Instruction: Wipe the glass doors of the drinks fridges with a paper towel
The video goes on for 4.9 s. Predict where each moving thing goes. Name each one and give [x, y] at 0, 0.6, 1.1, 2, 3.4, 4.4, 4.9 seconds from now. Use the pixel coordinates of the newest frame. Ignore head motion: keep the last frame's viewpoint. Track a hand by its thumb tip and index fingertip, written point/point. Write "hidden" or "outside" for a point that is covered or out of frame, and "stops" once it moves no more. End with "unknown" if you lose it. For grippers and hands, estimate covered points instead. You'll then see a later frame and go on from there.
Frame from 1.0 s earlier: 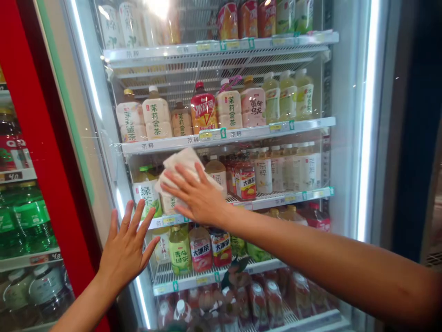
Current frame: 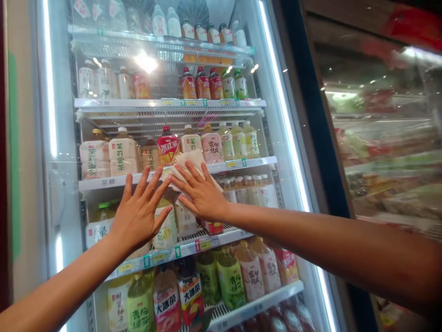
white paper towel: [193, 175] [251, 155] [259, 159] [148, 149] [228, 126] [194, 148] [162, 92]
left hand: [172, 208]/[172, 177] [218, 193]/[224, 163] [221, 190]/[226, 162] [116, 215]/[108, 183] [183, 177]/[184, 148] unknown
right hand: [177, 190]/[168, 169] [232, 164]/[241, 140] [238, 166]/[245, 143] [130, 171]/[129, 144] [206, 144]/[207, 122] [182, 158]/[171, 145] [149, 99]/[138, 85]

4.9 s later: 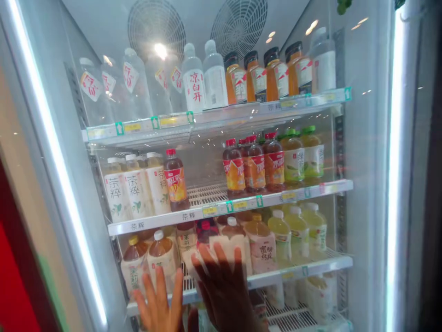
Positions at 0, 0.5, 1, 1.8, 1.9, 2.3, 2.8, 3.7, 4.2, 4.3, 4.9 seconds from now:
white paper towel: [221, 260] [278, 208] [322, 184] [251, 196] [229, 222] [178, 244] [173, 178] [310, 99] [383, 88] [324, 143] [198, 90]
right hand: [203, 268]/[187, 246] [257, 231]/[258, 205] [292, 206]/[308, 179] [232, 221]/[227, 195] [210, 233]/[199, 208] [166, 258]/[146, 238] [170, 208]/[143, 195] [287, 144]/[278, 118] [338, 124]/[347, 87] [310, 150]/[312, 119] [173, 125]/[164, 88]

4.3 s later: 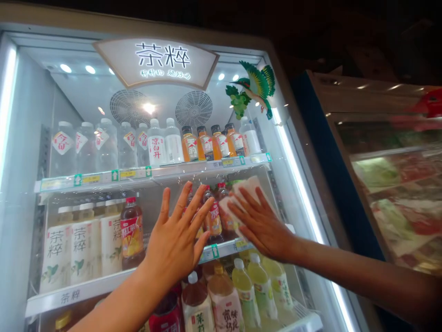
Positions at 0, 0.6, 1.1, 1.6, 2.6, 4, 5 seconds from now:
white paper towel: [245, 203] [146, 162] [92, 221] [124, 253] [140, 209] [123, 326] outside
left hand: [210, 231]/[214, 198] [100, 254]/[89, 216] [84, 254]/[59, 214] [156, 265]/[153, 226] [174, 244]/[175, 211] [154, 329]/[163, 289] outside/[134, 308]
right hand: [240, 207]/[232, 185] [125, 186]/[121, 159] [94, 252]/[79, 200] [213, 229]/[215, 199] [220, 229]/[221, 204] [261, 251]/[266, 225] [166, 291]/[172, 266]

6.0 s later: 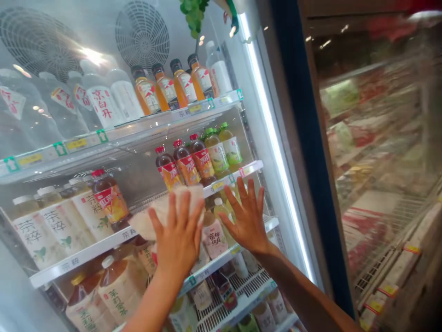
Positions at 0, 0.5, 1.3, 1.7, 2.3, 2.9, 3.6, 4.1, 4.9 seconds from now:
white paper towel: [173, 214] [218, 231] [131, 274] outside [116, 313] [144, 295] [197, 236] [262, 251] [205, 260]
left hand: [202, 228]/[205, 205] [235, 230]/[245, 208] [157, 265]/[145, 246] [112, 296]/[86, 283] unknown
right hand: [220, 211]/[228, 188] [246, 196]/[255, 174] [182, 240]/[180, 218] [168, 256]/[173, 228] [165, 274]/[159, 253] [202, 262]/[206, 235] [244, 235]/[253, 212] [273, 226]/[276, 206] [250, 244]/[251, 222]

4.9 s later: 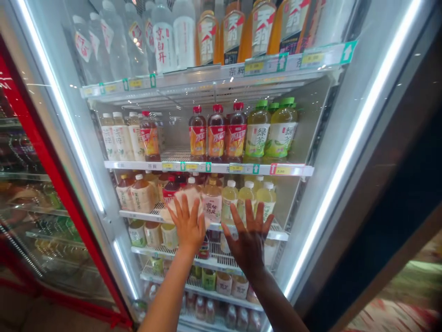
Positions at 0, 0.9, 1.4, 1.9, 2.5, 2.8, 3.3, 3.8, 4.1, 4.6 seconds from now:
white paper towel: [185, 208] [110, 197] [123, 190] [163, 181] [235, 218] [261, 203] [227, 175] [155, 185] [146, 176] [163, 185]
left hand: [200, 214]/[197, 198] [129, 199]/[121, 185] [139, 196]/[132, 182] [179, 200]/[175, 184] [250, 223]/[259, 207] [253, 220]/[261, 203] [168, 199]/[164, 182] [133, 187]/[124, 171] [124, 189]/[115, 174] [143, 192]/[137, 176]
right hand: [226, 223]/[233, 207] [148, 193]/[148, 177] [150, 196]/[148, 180] [189, 206]/[188, 191] [264, 226]/[269, 207] [264, 228]/[281, 204] [221, 192]/[210, 175] [162, 189]/[145, 175] [135, 190]/[130, 175] [163, 189]/[150, 176]

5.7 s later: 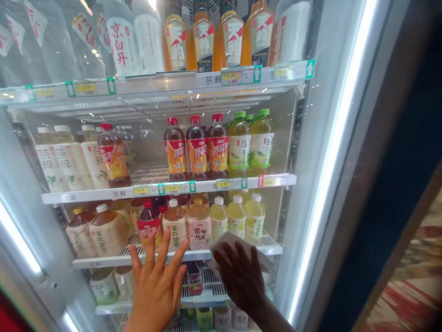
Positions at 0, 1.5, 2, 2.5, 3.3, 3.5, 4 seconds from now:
white paper towel: [235, 256] [117, 229] [163, 234] [245, 251] [306, 251] [320, 200] [247, 191]
right hand: [231, 255]/[227, 242] [102, 250]/[89, 231] [157, 247]/[144, 229] [235, 252]/[236, 235] [287, 238]/[313, 220] [298, 215]/[331, 194] [216, 203]/[238, 175]

